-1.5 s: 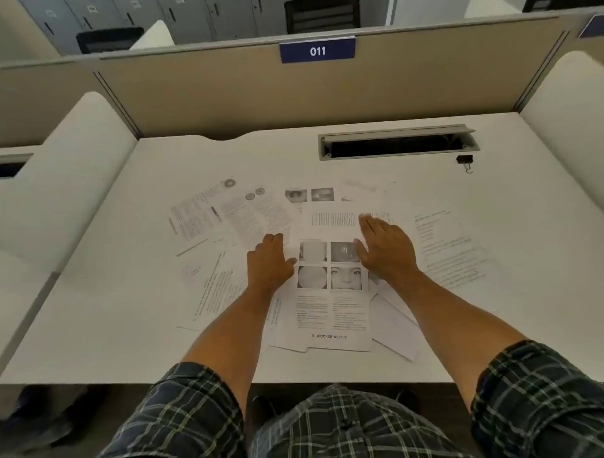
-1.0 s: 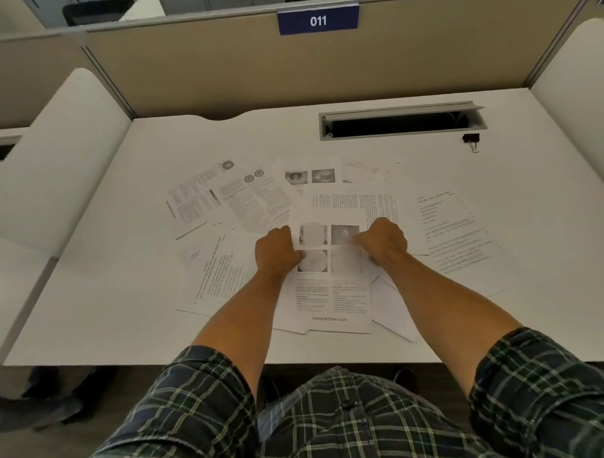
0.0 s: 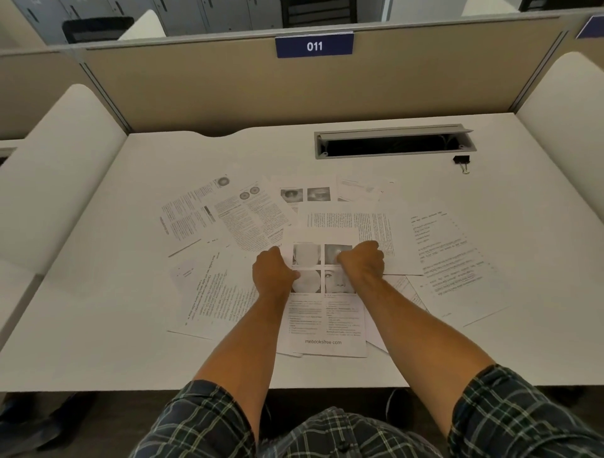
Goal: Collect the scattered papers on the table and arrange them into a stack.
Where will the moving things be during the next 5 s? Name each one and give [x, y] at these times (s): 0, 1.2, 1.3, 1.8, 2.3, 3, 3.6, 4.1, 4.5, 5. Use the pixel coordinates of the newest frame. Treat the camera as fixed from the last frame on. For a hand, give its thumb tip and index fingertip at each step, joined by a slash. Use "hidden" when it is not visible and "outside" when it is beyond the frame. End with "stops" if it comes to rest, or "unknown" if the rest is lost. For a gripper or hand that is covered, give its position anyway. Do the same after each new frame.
sheet with four photos: [323, 291] [323, 265] [319, 259] [295, 257] [299, 265] [302, 249] [295, 278] hidden hidden hidden
sheet with dense paragraph text: [359, 229] [359, 229] [359, 229] [356, 237] [299, 201] [318, 182] [279, 223] [318, 207] [324, 203] [312, 221]
left hand: [300, 275]/[280, 261] [301, 256]/[295, 251] [290, 253]/[287, 250] [263, 255]/[261, 253] [267, 253]/[267, 249] [253, 252]/[261, 236] [268, 229]/[270, 224] [289, 222]/[275, 200] [305, 226]/[300, 208] [293, 226]/[287, 219]
right hand: [339, 258]/[363, 252] [326, 226]/[336, 224] [347, 221]/[364, 226] [379, 256]/[418, 256] [327, 230]/[323, 229] [357, 207]/[363, 207] [293, 259]/[305, 281] [345, 217]/[355, 197] [344, 226]/[350, 203] [377, 222]/[386, 222]

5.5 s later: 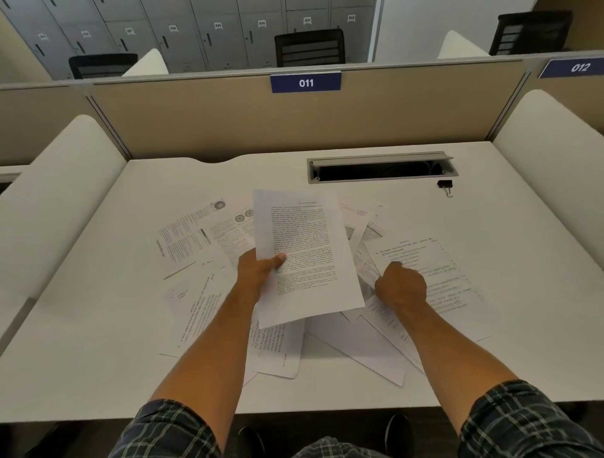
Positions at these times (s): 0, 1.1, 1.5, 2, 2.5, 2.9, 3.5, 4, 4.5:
sheet with question list: [432, 283] [350, 261] [328, 271] [318, 253] [316, 213] [283, 248] [302, 241] [340, 252] [341, 251]
sheet with poem-like short lines: [259, 333] [259, 333] [259, 333] [259, 333] [259, 333] [259, 333] [259, 333] [259, 333] [252, 320]
left hand: [285, 256]/[279, 247] [296, 264]/[311, 249] [306, 247]/[308, 247] [294, 243]/[298, 237] [298, 228]/[278, 203] [301, 253]/[296, 237] [301, 238]/[303, 242] [278, 304]/[263, 269] [277, 301]/[266, 277]
right hand: [385, 280]/[397, 276] [339, 218]/[341, 228] [321, 221]/[318, 214] [346, 238]/[347, 235] [351, 224]/[353, 209] [347, 244]/[349, 228] [339, 243]/[343, 232] [361, 254]/[366, 243] [363, 257]/[368, 245]

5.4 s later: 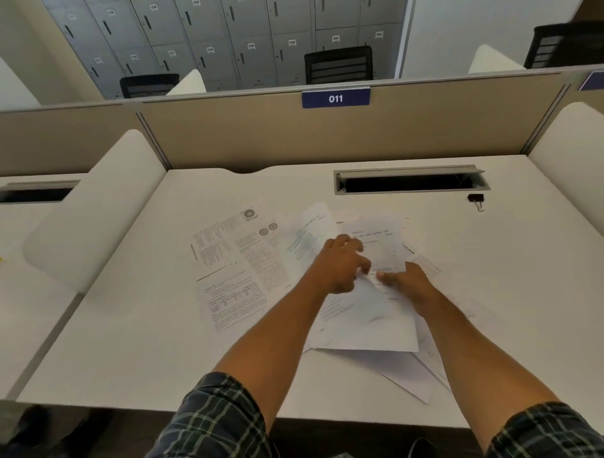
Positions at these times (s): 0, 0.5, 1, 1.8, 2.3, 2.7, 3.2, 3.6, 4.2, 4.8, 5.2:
sheet with question list: [379, 250] [380, 246] [395, 231] hidden hidden hidden hidden hidden hidden hidden hidden
sheet with poem-like short lines: [330, 279] [334, 276] [361, 270] [361, 256] [349, 235] [349, 243] [325, 261] [323, 265] [324, 261] [327, 261] [329, 257]
sheet with two eye photos: [386, 303] [386, 303] [386, 303] [386, 303] [386, 303] [386, 303] [386, 303] [407, 273] [410, 267] [459, 203] [388, 213]
left hand: [352, 281]/[364, 274] [373, 277]/[346, 225] [321, 246]/[313, 260] [335, 262]/[331, 239] [329, 250]/[326, 231] [324, 259]/[319, 252] [303, 273]/[298, 268] [304, 278]/[300, 272] [305, 277]/[301, 271] [309, 276]/[306, 267] [316, 271]/[291, 240]
right hand: [377, 273]/[379, 257] [372, 266]/[370, 255] [381, 262]/[377, 249] [375, 269]/[372, 248] [364, 249]/[364, 232] [363, 263]/[365, 248] [407, 276]/[436, 275] [411, 273]/[457, 267] [439, 257]/[440, 267] [467, 226]/[473, 232] [380, 239]/[376, 238]

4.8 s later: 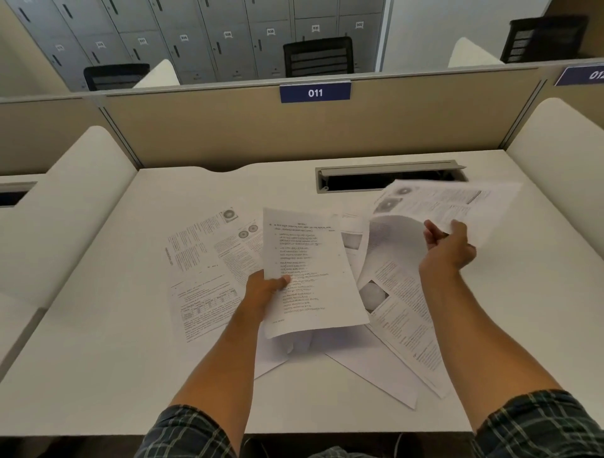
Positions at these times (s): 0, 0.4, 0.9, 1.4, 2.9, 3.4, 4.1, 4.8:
sheet with poem-like short lines: [308, 272] [310, 266] [308, 264] [278, 229] [289, 291] [314, 285] [288, 309] hidden
sheet with two eye photos: [444, 208] [371, 217] [369, 202] [329, 241] [344, 275] [376, 264] [337, 280] [319, 252]
left hand: [291, 282]/[288, 272] [299, 277]/[271, 244] [291, 277]/[299, 256] [296, 240]/[296, 244] [279, 259]/[285, 243] [285, 267]/[298, 251] [301, 241]/[311, 249] [300, 253]/[292, 252]
right hand: [450, 226]/[456, 231] [363, 241]/[359, 240] [352, 234]/[345, 228] [312, 278]/[300, 291] [384, 251]/[380, 254] [355, 221]/[357, 228] [302, 243]/[291, 233] [342, 240]/[351, 254]

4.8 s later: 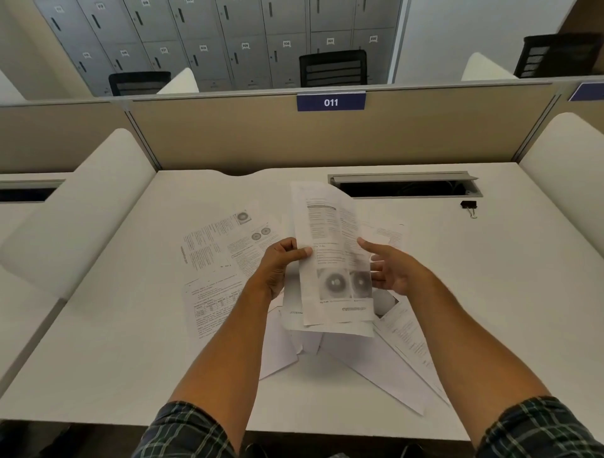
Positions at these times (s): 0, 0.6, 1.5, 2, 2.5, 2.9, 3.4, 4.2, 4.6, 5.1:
sheet with two eye photos: [332, 255] [332, 238] [339, 261] [345, 274] [349, 264] [347, 270] [314, 284] [317, 286] [317, 284] [305, 281]
sheet with one round photo: [406, 326] [406, 326] [406, 326] [406, 326] [406, 326] [406, 326] [406, 326] [439, 317] [470, 262] [401, 279]
left hand: [313, 255]/[305, 254] [311, 255]/[308, 235] [319, 266]/[316, 254] [324, 271]/[325, 252] [329, 279]/[327, 252] [331, 274]/[327, 256] [299, 282]/[292, 273] [301, 284]/[296, 272] [301, 282]/[295, 271] [310, 271]/[305, 262]
right hand: [355, 244]/[362, 259] [354, 250]/[357, 230] [363, 252]/[361, 242] [363, 268]/[363, 251] [368, 266]/[370, 244] [365, 261]/[366, 248] [404, 310]/[442, 291] [430, 286]/[437, 290] [469, 242]/[466, 248] [399, 252]/[398, 251]

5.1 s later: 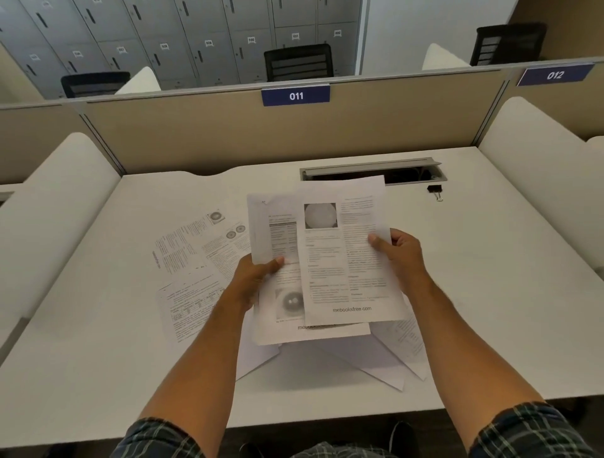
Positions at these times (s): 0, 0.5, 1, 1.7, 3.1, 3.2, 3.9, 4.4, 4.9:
sheet with two eye photos: [281, 274] [269, 270] hidden hidden hidden hidden hidden hidden hidden
sheet with one round photo: [347, 250] [319, 255] [307, 253] [307, 257] [315, 250] [318, 252] [292, 290] [289, 290] [298, 287]
sheet with two small circular diagrams: [406, 340] [406, 340] [406, 340] [406, 340] [406, 340] [406, 340] [406, 340] [387, 277] [378, 246]
left hand: [285, 263]/[280, 255] [272, 239]/[280, 248] [288, 241]/[290, 240] [301, 263]/[296, 238] [307, 266]/[303, 245] [309, 261]/[302, 244] [279, 290]/[273, 285] [277, 286]/[272, 278] [282, 278]/[280, 270]
right hand: [369, 238]/[369, 236] [349, 234]/[350, 233] [333, 247]/[335, 228] [334, 264]/[334, 234] [342, 259]/[343, 243] [338, 260]/[341, 242] [387, 291]/[424, 276] [410, 251]/[420, 261] [408, 215]/[400, 213]

